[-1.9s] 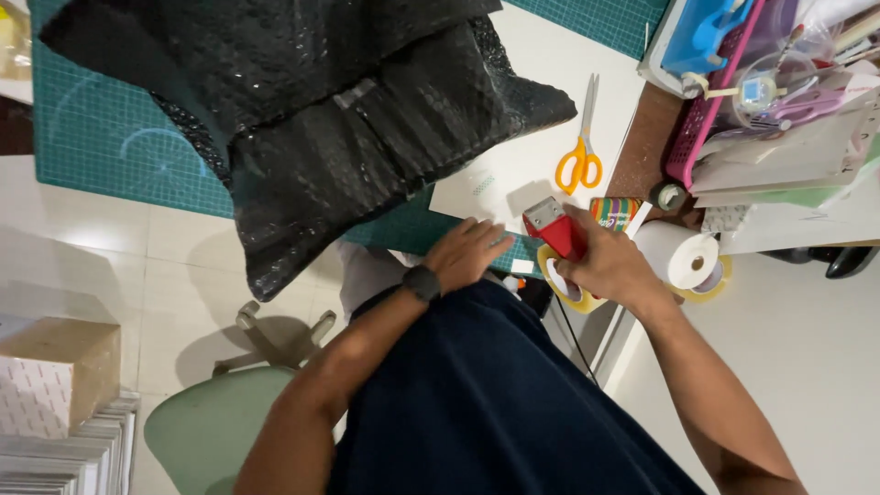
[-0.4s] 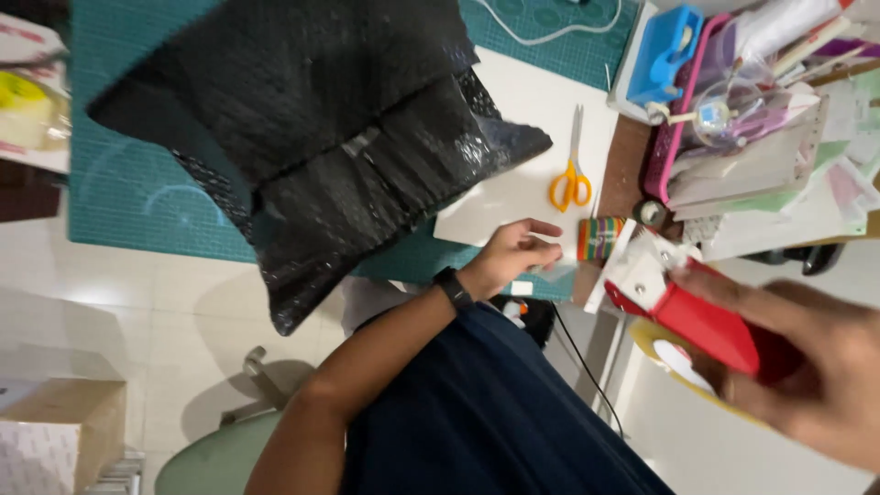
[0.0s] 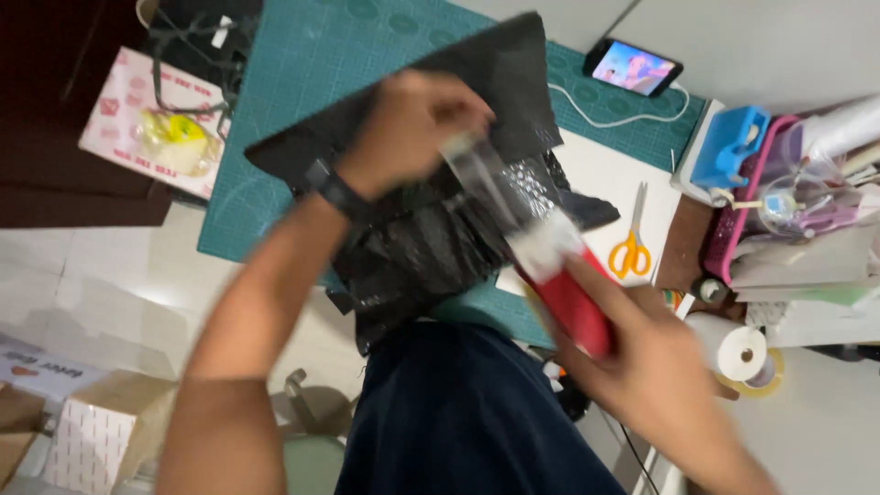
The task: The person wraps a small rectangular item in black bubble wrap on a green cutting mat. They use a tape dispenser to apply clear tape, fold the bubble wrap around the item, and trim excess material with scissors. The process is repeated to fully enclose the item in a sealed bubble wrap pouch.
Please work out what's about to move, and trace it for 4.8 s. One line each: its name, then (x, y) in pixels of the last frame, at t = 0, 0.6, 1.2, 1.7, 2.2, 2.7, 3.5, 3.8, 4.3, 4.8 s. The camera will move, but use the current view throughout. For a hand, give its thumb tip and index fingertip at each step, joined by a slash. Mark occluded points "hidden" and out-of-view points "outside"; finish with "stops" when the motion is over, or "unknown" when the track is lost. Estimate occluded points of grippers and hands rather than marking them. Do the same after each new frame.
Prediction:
black bubble-wrapped box: (426, 199) (419, 166) (429, 117) (467, 132) (446, 158) (419, 171) (452, 158) (443, 163) (437, 174) (466, 178)
red tape dispenser: (567, 289) (428, 142) (440, 165) (453, 162) (492, 246) (506, 236) (499, 256) (511, 302) (516, 313) (515, 312)
left hand: (486, 117)/(491, 118) (409, 53)/(415, 49) (385, 56)/(391, 49) (434, 244)/(445, 219) (438, 235)/(439, 198) (457, 220)/(451, 199) (444, 205)/(433, 215) (430, 207)/(420, 219) (414, 196)/(406, 213) (465, 228)/(453, 224)
right hand: (564, 343)/(577, 258) (409, 165)/(431, 114) (421, 195)/(439, 147) (447, 212)/(449, 146) (489, 288)/(486, 226) (492, 273)/(500, 204) (500, 306)/(500, 244) (512, 350)/(514, 290) (514, 361)/(515, 303) (515, 356)/(513, 300)

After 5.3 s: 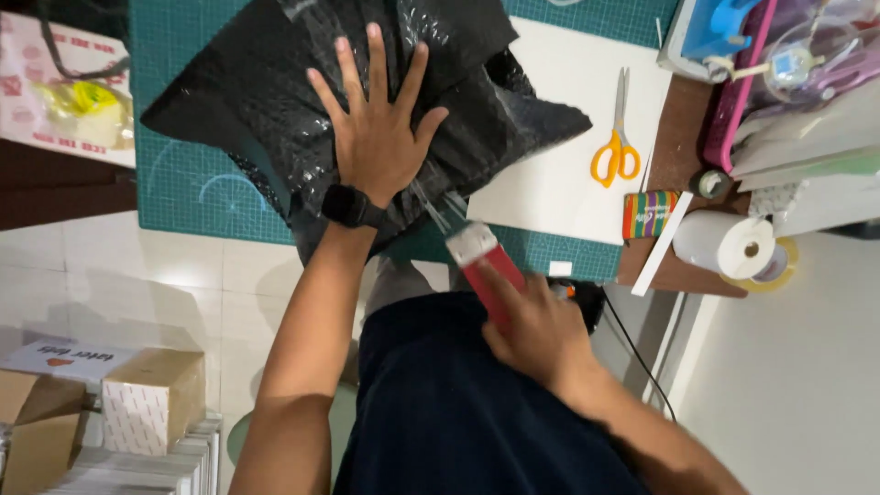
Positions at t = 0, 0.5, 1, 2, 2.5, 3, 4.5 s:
black bubble-wrapped box: (371, 96) (368, 99) (384, 100) (374, 43) (405, 146) (389, 133) (395, 137)
red tape dispenser: (487, 268) (538, 291) (595, 218) (593, 235) stops
left hand: (450, 108)/(423, 49) (460, 199)/(478, 136) (331, 4)/outside outside (203, 117)/(218, 96) (338, 279)/(326, 290) (380, 177)/(377, 172)
right hand: (488, 323)/(483, 261) (505, 270)/(515, 269) (554, 228)/(571, 204) (501, 180)/(510, 152) (595, 168)/(613, 88) (419, 181)/(422, 113) (397, 168)/(379, 155)

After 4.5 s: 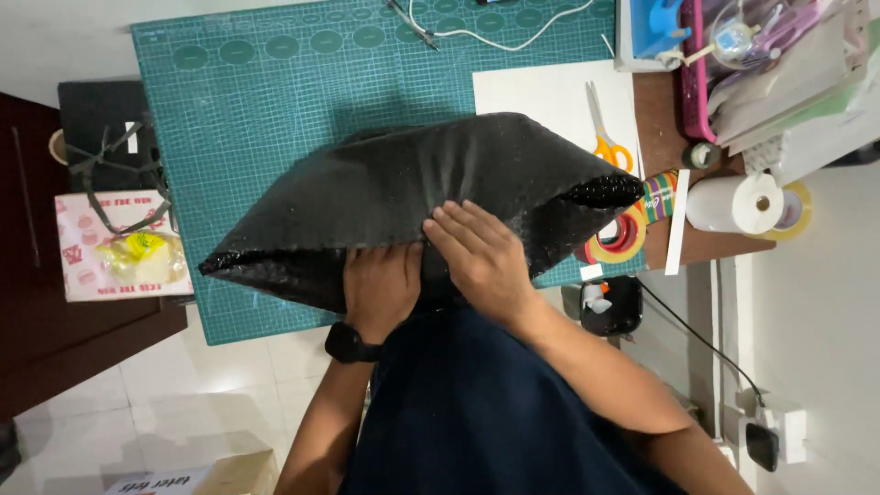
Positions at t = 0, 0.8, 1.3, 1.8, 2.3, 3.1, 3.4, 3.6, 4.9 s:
black bubble-wrapped box: (426, 206) (424, 205) (440, 194) (453, 195) (456, 189) (452, 196) (416, 204) (383, 214) (457, 223)
red tape dispenser: (612, 238) (612, 238) (612, 238) (612, 238) (612, 238) (623, 213) (721, 252) (464, 201) (536, 355)
left hand: (420, 242)/(413, 238) (412, 237)/(401, 227) (476, 283)/(470, 256) (455, 239)/(439, 220) (440, 244)/(445, 232) (454, 245)/(448, 232) (442, 248)/(437, 242) (432, 249)/(433, 244) (458, 251)/(454, 251)
right hand: (441, 233)/(422, 226) (418, 278)/(427, 233) (471, 265)/(461, 217) (474, 260)/(465, 222) (467, 267)/(457, 217) (619, 232)/(633, 210) (698, 303)/(807, 247) (498, 250)/(508, 166) (535, 384)/(541, 333)

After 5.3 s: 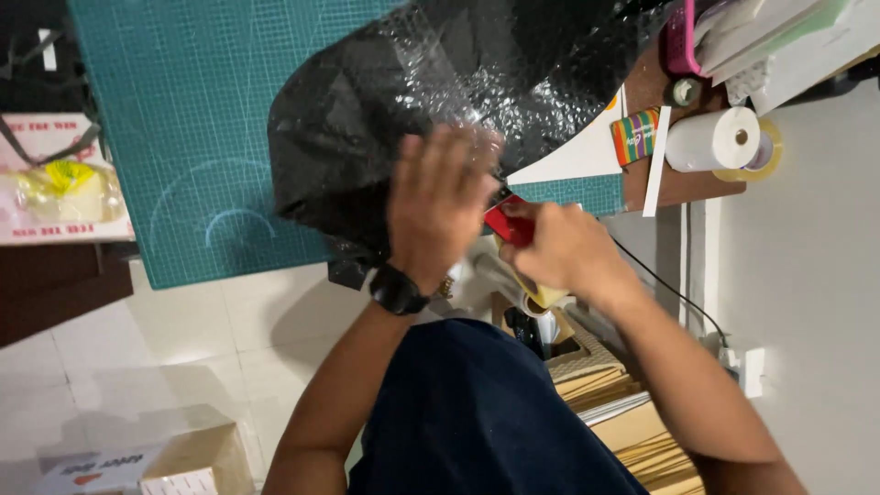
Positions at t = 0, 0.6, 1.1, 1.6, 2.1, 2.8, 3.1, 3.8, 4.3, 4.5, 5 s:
black bubble-wrapped box: (440, 110) (440, 90) (438, 93) (429, 96) (410, 101) (407, 93) (406, 102) (390, 113) (374, 119) (401, 111) (418, 121)
red tape dispenser: (517, 234) (592, 144) (593, 62) (593, 62) (593, 62) (593, 62) (584, 137) outside (429, 37) (499, 152) (549, 223)
left hand: (485, 166)/(481, 132) (511, 144)/(488, 63) (506, 137)/(534, 95) (501, 132)/(497, 63) (496, 133)/(501, 83) (474, 121)/(498, 77) (470, 157)/(478, 102) (453, 156)/(460, 111) (453, 154)/(454, 120) (452, 155)/(453, 126) (495, 178)/(514, 147)
right hand: (501, 251)/(504, 221) (552, 169)/(571, 147) (586, 10)/outside (691, 49)/(678, 34) (540, 69)/(542, 62) (521, 132)/(490, 117) (553, 163)/(581, 135) (525, 21)/outside (440, 41)/(457, 18) (517, 198)/(521, 138) (522, 245)/(525, 213)

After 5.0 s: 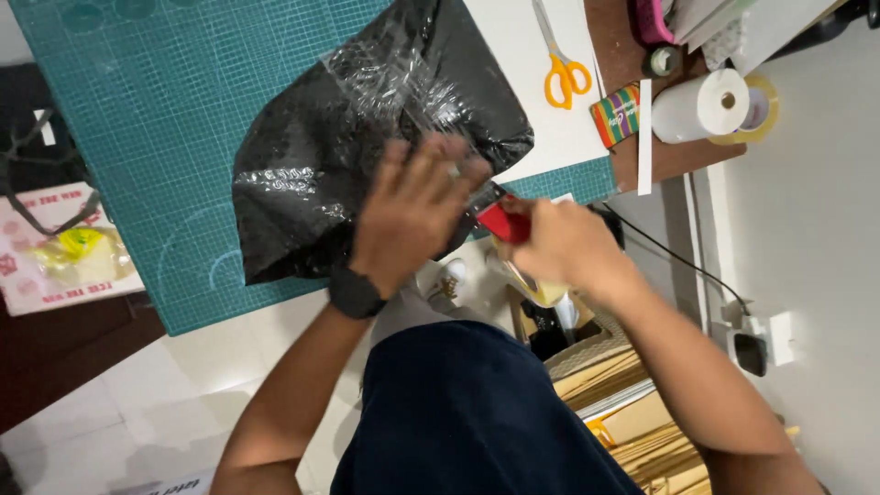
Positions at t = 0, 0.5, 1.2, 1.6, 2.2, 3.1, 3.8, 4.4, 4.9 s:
black bubble-wrapped box: (378, 144) (369, 146) (375, 144) (389, 142) (382, 119) (395, 118) (425, 104) (415, 66) (370, 143)
red tape dispenser: (512, 234) (524, 280) (511, 272) (491, 227) (554, 249) (558, 231) (547, 213) (546, 170) (545, 199)
left hand: (460, 191)/(473, 158) (474, 229)/(478, 196) (342, 31)/(356, 34) (360, 9)/outside (497, 208)/(513, 190) outside outside (518, 78)/(516, 88) outside
right hand: (498, 252)/(502, 217) (533, 324)/(529, 265) (505, 318)/(517, 258) (493, 245)/(489, 218) (549, 301)/(562, 242) (547, 280)/(562, 212) (534, 218)/(536, 214) (551, 215)/(569, 147) (549, 238)/(558, 174)

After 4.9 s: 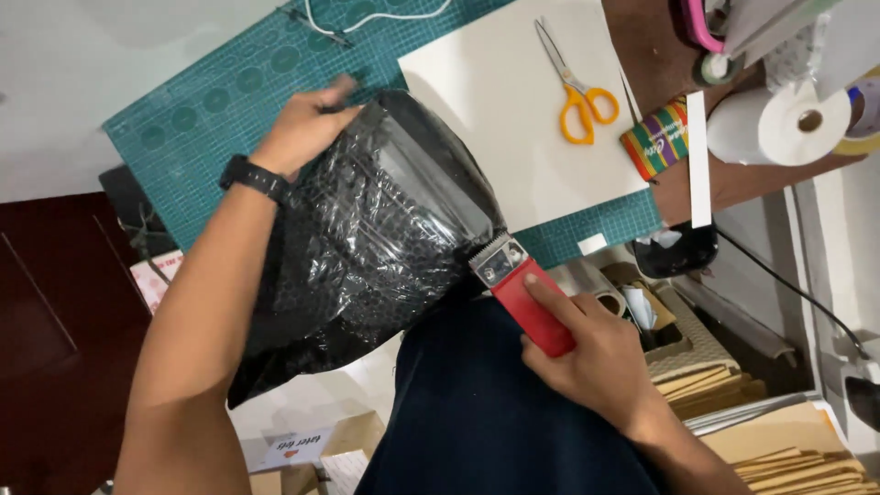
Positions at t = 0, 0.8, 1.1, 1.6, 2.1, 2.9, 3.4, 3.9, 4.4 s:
black bubble-wrapped box: (364, 241) (385, 239) (385, 248) (363, 227) (344, 251) (281, 263) (268, 245) (239, 208) (227, 240)
red tape dispenser: (529, 296) (559, 309) (537, 290) (563, 234) (573, 191) stops
left hand: (360, 104)/(349, 78) (445, 122)/(437, 98) (465, 136)/(459, 90) (493, 318)/(492, 279) (228, 223)/(262, 210) (378, 366)/(356, 338) (331, 282)/(326, 277) (317, 260)/(297, 254) (319, 287)/(310, 275)
right hand: (530, 342)/(534, 279) (572, 359)/(555, 290) (550, 330)/(533, 275) (559, 264)/(567, 221) (525, 251)/(530, 193) (402, 383)/(395, 331) (349, 301)/(360, 274) (351, 253)/(339, 243) (311, 257)/(286, 183)

